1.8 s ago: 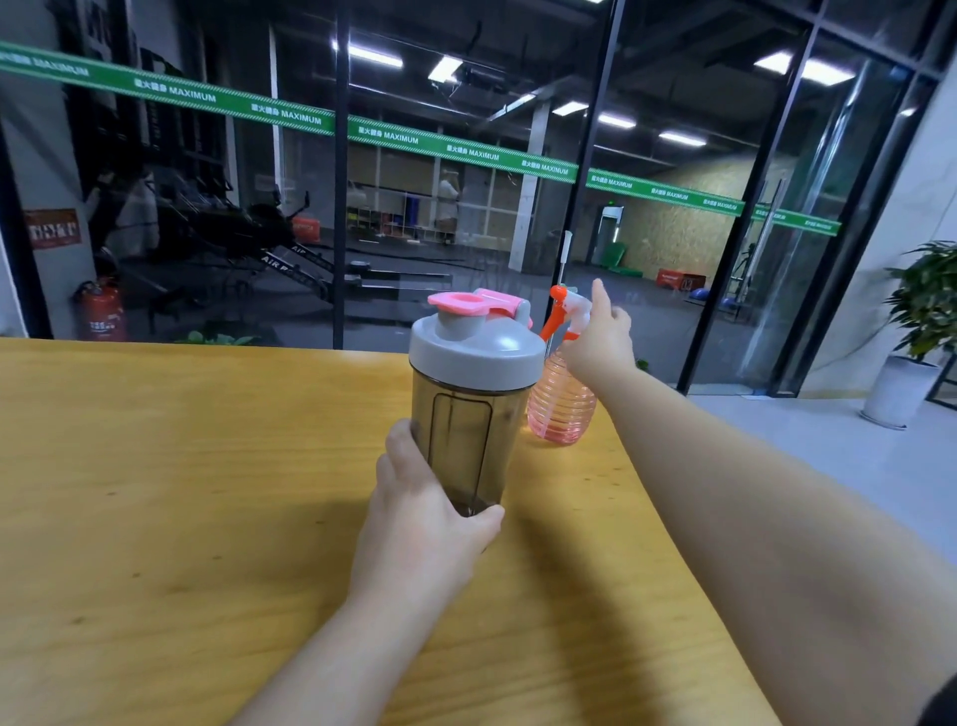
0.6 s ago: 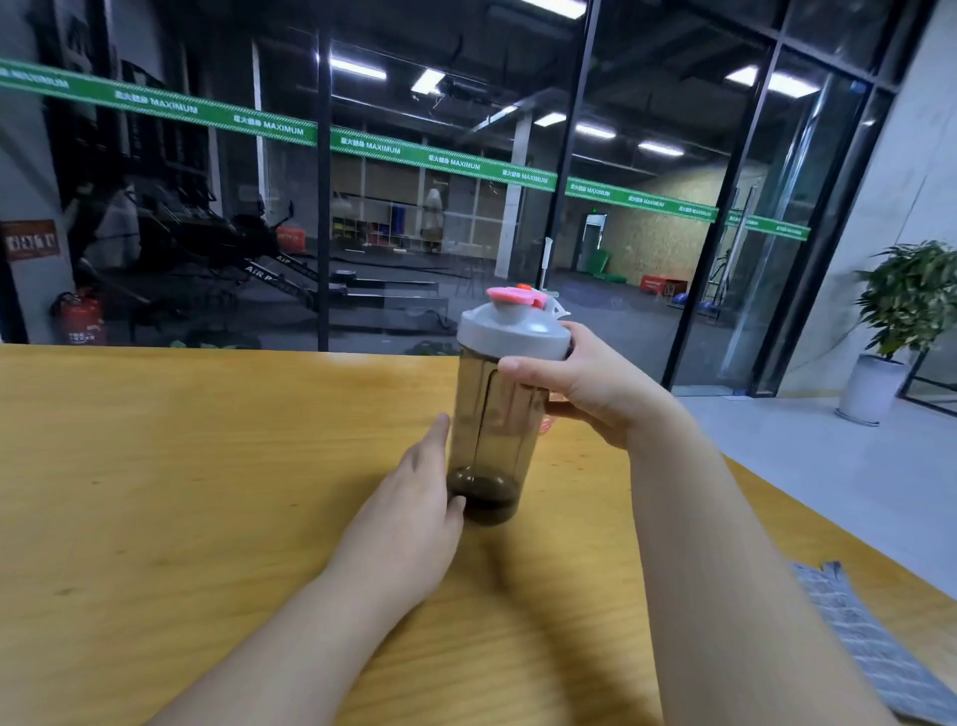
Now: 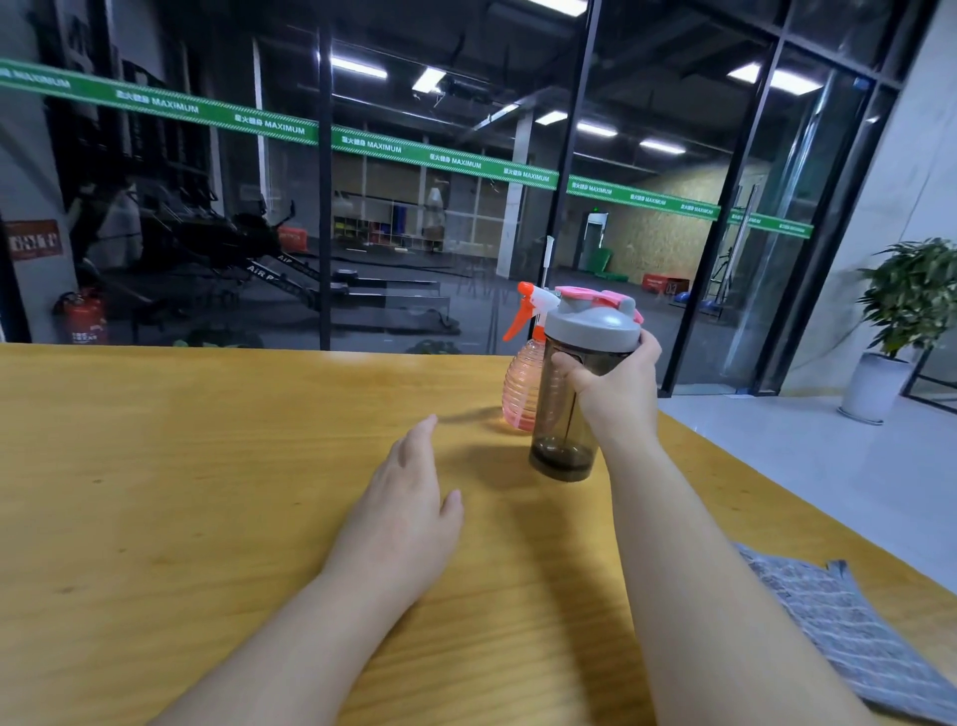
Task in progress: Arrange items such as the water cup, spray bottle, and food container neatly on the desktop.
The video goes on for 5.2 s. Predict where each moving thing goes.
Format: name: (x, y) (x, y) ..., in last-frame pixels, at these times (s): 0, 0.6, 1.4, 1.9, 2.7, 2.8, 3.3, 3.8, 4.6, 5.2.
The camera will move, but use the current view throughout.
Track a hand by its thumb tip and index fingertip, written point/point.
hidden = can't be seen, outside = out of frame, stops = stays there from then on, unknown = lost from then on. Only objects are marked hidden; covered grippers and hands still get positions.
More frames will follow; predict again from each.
clear ribbed plastic tray with cutouts: hidden hidden outside outside outside outside (170, 500) (208, 503) (247, 427) (277, 399)
left hand: (456, 473)/(430, 396) (457, 469)/(429, 387) (32, 488)/outside outside outside outside (239, 504)/(187, 457) (179, 530)/(167, 473) (217, 469)/(171, 367) (237, 443)/(230, 371)
right hand: (558, 351)/(628, 327) (543, 393)/(613, 364) (335, 425)/(416, 369) (289, 514)/(341, 479) (293, 507)/(341, 456) (291, 492)/(335, 444) (277, 499)/(314, 452) (232, 532)/(271, 468) (322, 460)/(356, 424) (355, 447)/(355, 426)

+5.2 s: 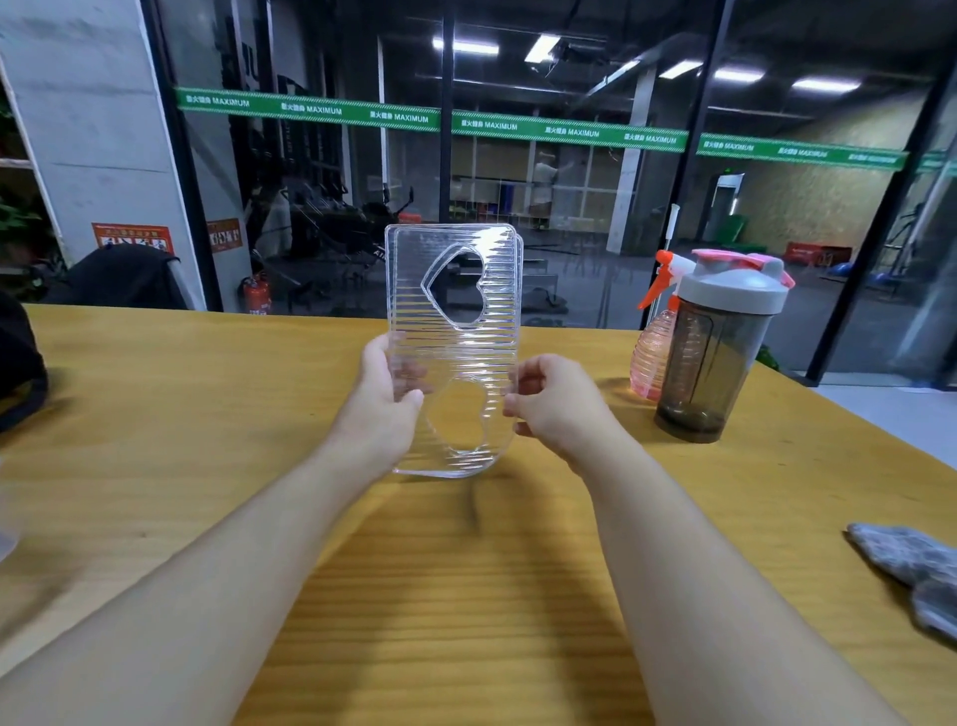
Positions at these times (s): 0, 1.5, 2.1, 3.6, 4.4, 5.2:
clear ribbed plastic tray with cutouts: (453, 350) (594, 406) (592, 407) (584, 397) (596, 413) (596, 413)
left hand: (414, 388)/(408, 330) (461, 423)/(450, 389) (468, 430)/(456, 392) (468, 427)/(455, 379) (402, 416)/(387, 365) (177, 447)/(89, 402)
right hand: (504, 399)/(503, 382) (636, 437)/(635, 443) (642, 429)/(653, 424) (556, 429)/(594, 413) (483, 413)/(523, 389) (376, 461)/(426, 411)

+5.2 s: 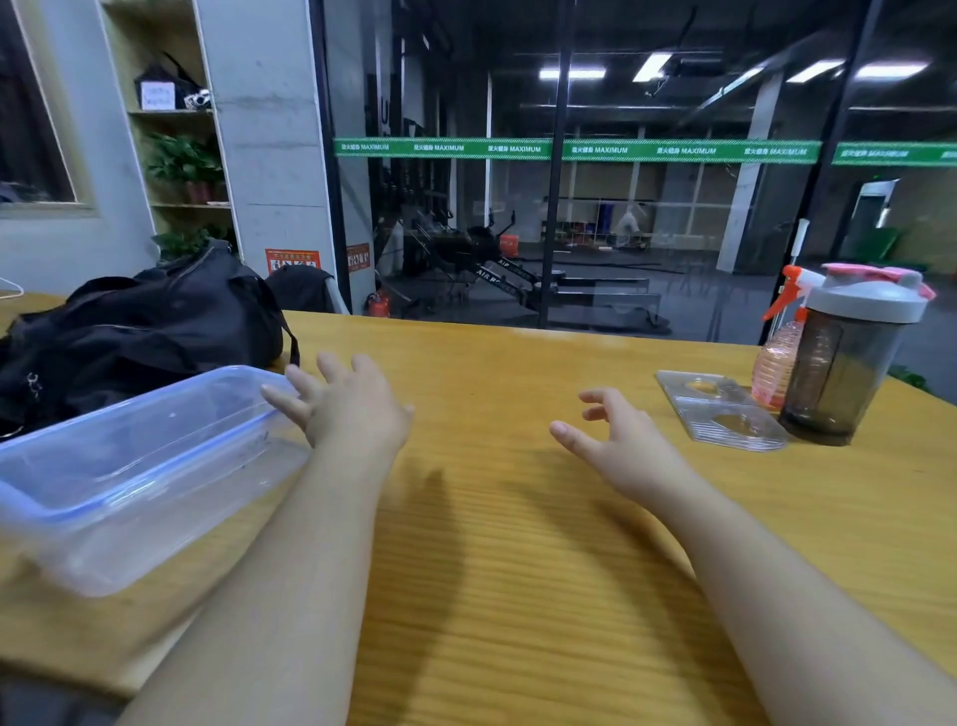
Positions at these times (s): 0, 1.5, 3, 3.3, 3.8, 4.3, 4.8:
clear food container with blue-rimmed lid: (149, 472) (217, 450) (489, 431) (530, 421) (581, 400) (612, 388) (617, 381)
left hand: (408, 400)/(358, 366) (351, 405)/(338, 373) (498, 389)/(484, 381) (507, 393)/(512, 377) (552, 411)/(570, 378) (561, 426)/(576, 387) (552, 425)/(558, 393)
right hand: (549, 419)/(578, 390) (543, 424)/(568, 392) (521, 439)/(547, 383) (529, 464)/(572, 375) (587, 414)/(613, 369) (644, 407)/(647, 367) (647, 399)/(606, 363)

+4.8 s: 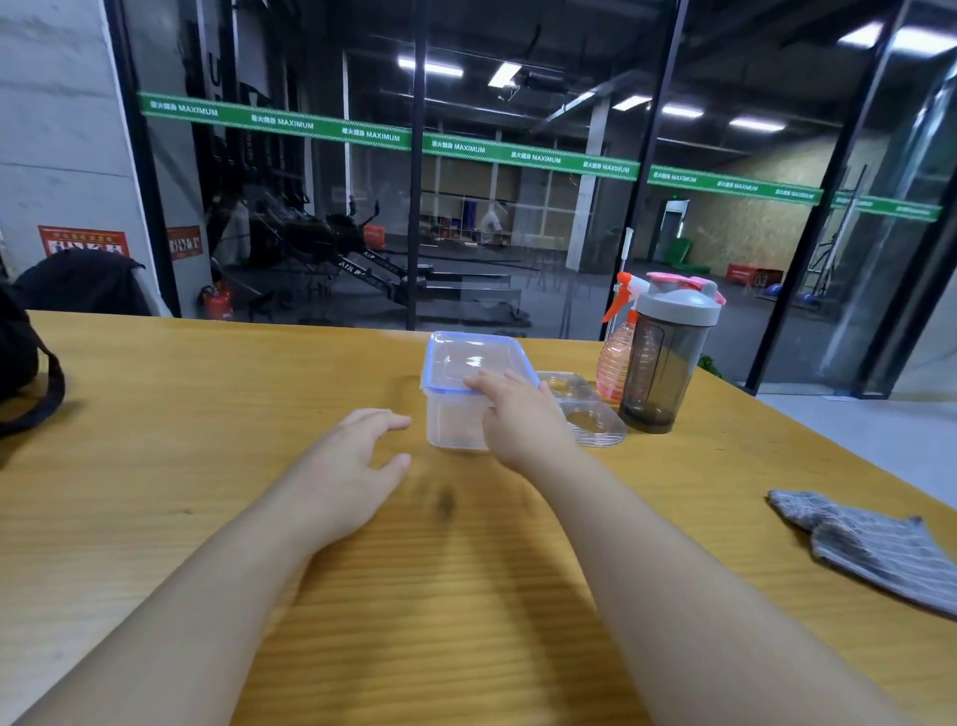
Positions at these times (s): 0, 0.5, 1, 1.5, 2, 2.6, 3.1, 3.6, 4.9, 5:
clear food container with blue-rimmed lid: (476, 389) (495, 379) stops
black duffel bag: (18, 352) (18, 352) (18, 352) (18, 352) (18, 352) (18, 352) outside outside (151, 349) (150, 343)
left hand: (406, 447)/(413, 409) (405, 437)/(404, 395) (403, 437)/(402, 397) (325, 410)/(308, 366) (141, 414)/(110, 351) (23, 406)/outside outside (55, 395)/(71, 405) (276, 441)/(275, 379) (271, 445)/(280, 373)
right hand: (505, 407)/(464, 370) (550, 390)/(489, 369) (551, 391)/(490, 367) (404, 381)/(411, 321) (311, 496)/(334, 429) (301, 503)/(321, 453) (302, 503)/(322, 454) (302, 502)/(326, 452) (379, 307)/(373, 237) (364, 320)/(343, 241)

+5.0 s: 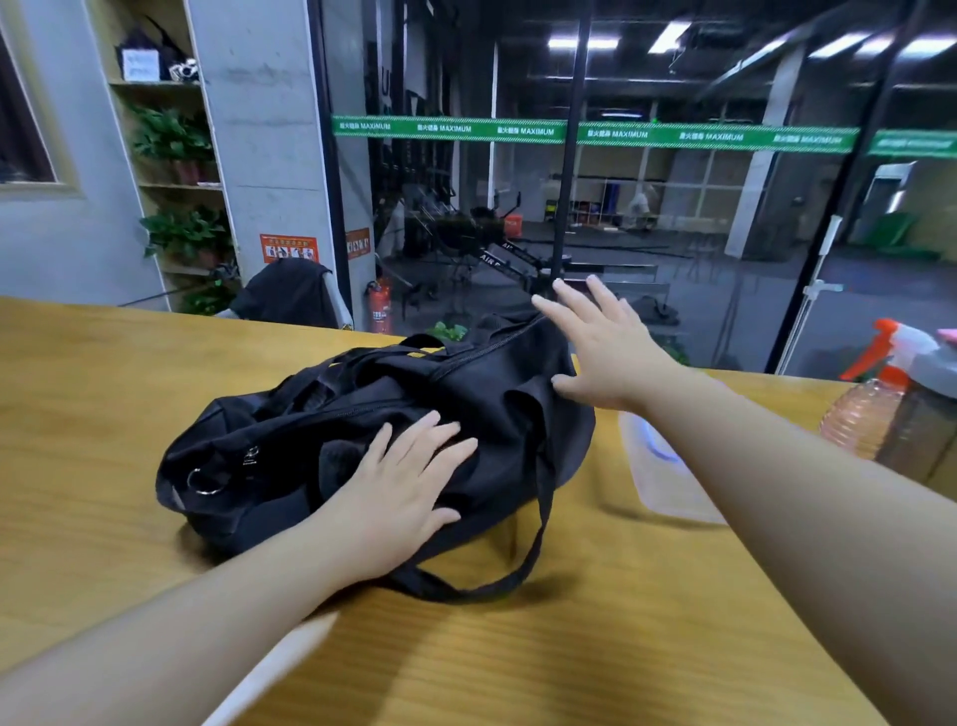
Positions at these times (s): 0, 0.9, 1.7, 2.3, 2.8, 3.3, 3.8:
black duffel bag: (386, 442) (470, 376) (500, 354) (479, 364) (461, 366) (441, 382) (444, 400)
left hand: (460, 509)/(470, 433) (443, 443)/(454, 386) (366, 273)/(389, 273) (466, 326)/(457, 283) (506, 385)/(501, 324) (505, 380)/(498, 342) (511, 400)/(502, 368)
right hand: (550, 376)/(534, 292) (565, 286)/(568, 287) (594, 267)/(602, 282) (595, 289)/(605, 306) (541, 334)/(552, 295) (521, 393)/(541, 366) (539, 400)/(547, 364)

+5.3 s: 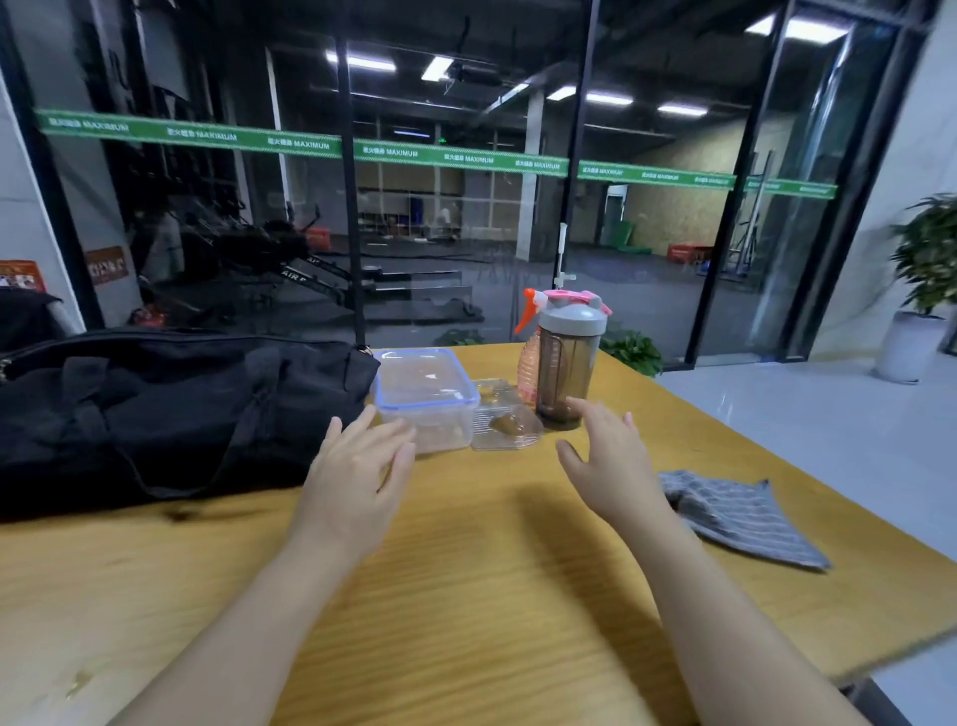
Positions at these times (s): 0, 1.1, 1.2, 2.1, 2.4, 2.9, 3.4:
gray striped cloth: (737, 516) (721, 503) (723, 505) (630, 450) (530, 457) (436, 480) (431, 492)
left hand: (405, 441)/(417, 426) (670, 514)/(692, 500) (677, 507)/(691, 505) (589, 440)/(591, 441) (485, 449)/(493, 439) (395, 475)/(403, 464) (405, 509)/(423, 477)
right hand: (560, 436)/(564, 397) (729, 521)/(726, 524) (740, 519)/(719, 518) (643, 431)/(652, 427) (555, 431)/(560, 429) (472, 456)/(470, 435) (460, 491)/(453, 487)

